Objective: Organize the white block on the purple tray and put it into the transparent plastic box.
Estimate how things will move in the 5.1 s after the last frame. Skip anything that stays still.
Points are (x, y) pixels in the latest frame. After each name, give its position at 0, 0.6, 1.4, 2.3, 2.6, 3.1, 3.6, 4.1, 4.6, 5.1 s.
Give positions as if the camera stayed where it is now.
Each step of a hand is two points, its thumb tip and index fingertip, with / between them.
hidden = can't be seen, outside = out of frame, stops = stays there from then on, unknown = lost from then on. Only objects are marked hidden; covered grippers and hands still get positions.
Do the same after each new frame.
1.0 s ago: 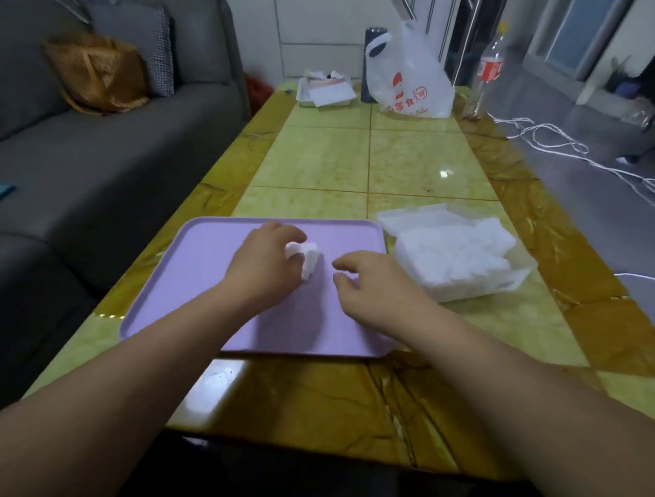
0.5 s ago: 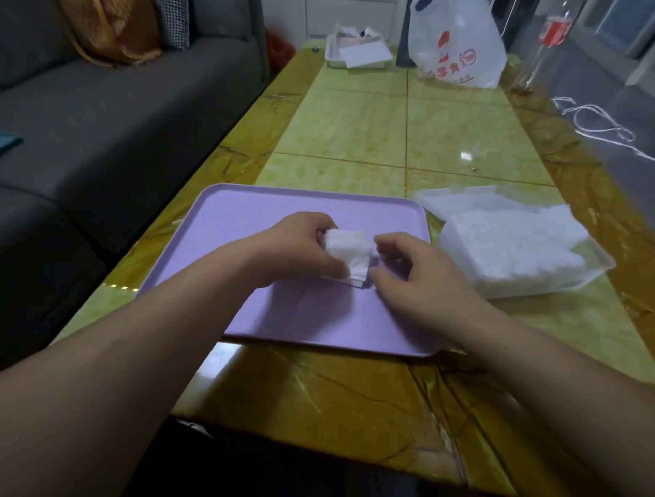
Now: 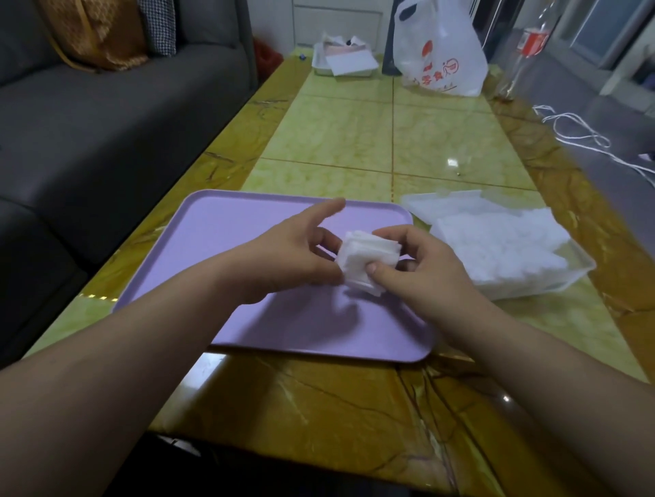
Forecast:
stack of white cotton pads: (366, 261) (356, 258) (362, 257) (358, 268) (354, 265) (361, 244) (468, 213) (589, 236) (571, 251) hidden
left hand: (337, 279)/(346, 208) (341, 255)/(352, 251) (352, 243)/(355, 244) (361, 284)/(357, 267) (349, 278)/(344, 271) (361, 256)/(353, 255) (457, 215)/(454, 213) (518, 247)/(521, 239) (511, 247)/(512, 241) (508, 248)/(512, 245)
right hand: (373, 267)/(373, 242) (367, 259)/(374, 245) (372, 261)/(377, 255) (357, 263)/(365, 221) (368, 239)/(359, 219) (357, 240)/(360, 215) (461, 216)/(464, 218) (579, 249)/(591, 232) (566, 254)/(571, 251) (567, 250)/(566, 263)

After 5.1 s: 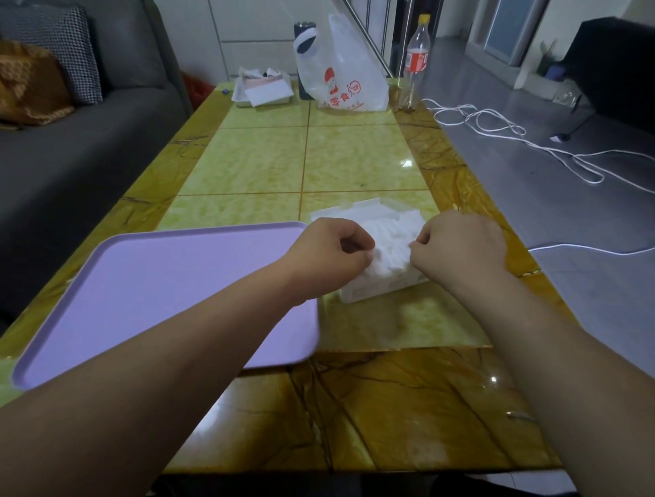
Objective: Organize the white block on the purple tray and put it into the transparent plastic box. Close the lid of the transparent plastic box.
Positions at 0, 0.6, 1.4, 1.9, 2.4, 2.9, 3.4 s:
transparent plastic box with hinged lid: (389, 256) (381, 250) (378, 248) (377, 246) (373, 237) (373, 234) (368, 232)
left hand: (369, 249)/(373, 245) (331, 229)/(306, 214) (315, 231)/(336, 227) (363, 268)/(354, 228) (345, 260)/(354, 220) (342, 252)/(353, 217) (280, 291)/(265, 249)
right hand: (422, 242)/(426, 252) (354, 243)/(359, 216) (428, 203)/(452, 191) (393, 230)/(407, 212) (375, 251)/(383, 213) (376, 252)/(379, 219) (329, 254)/(328, 214)

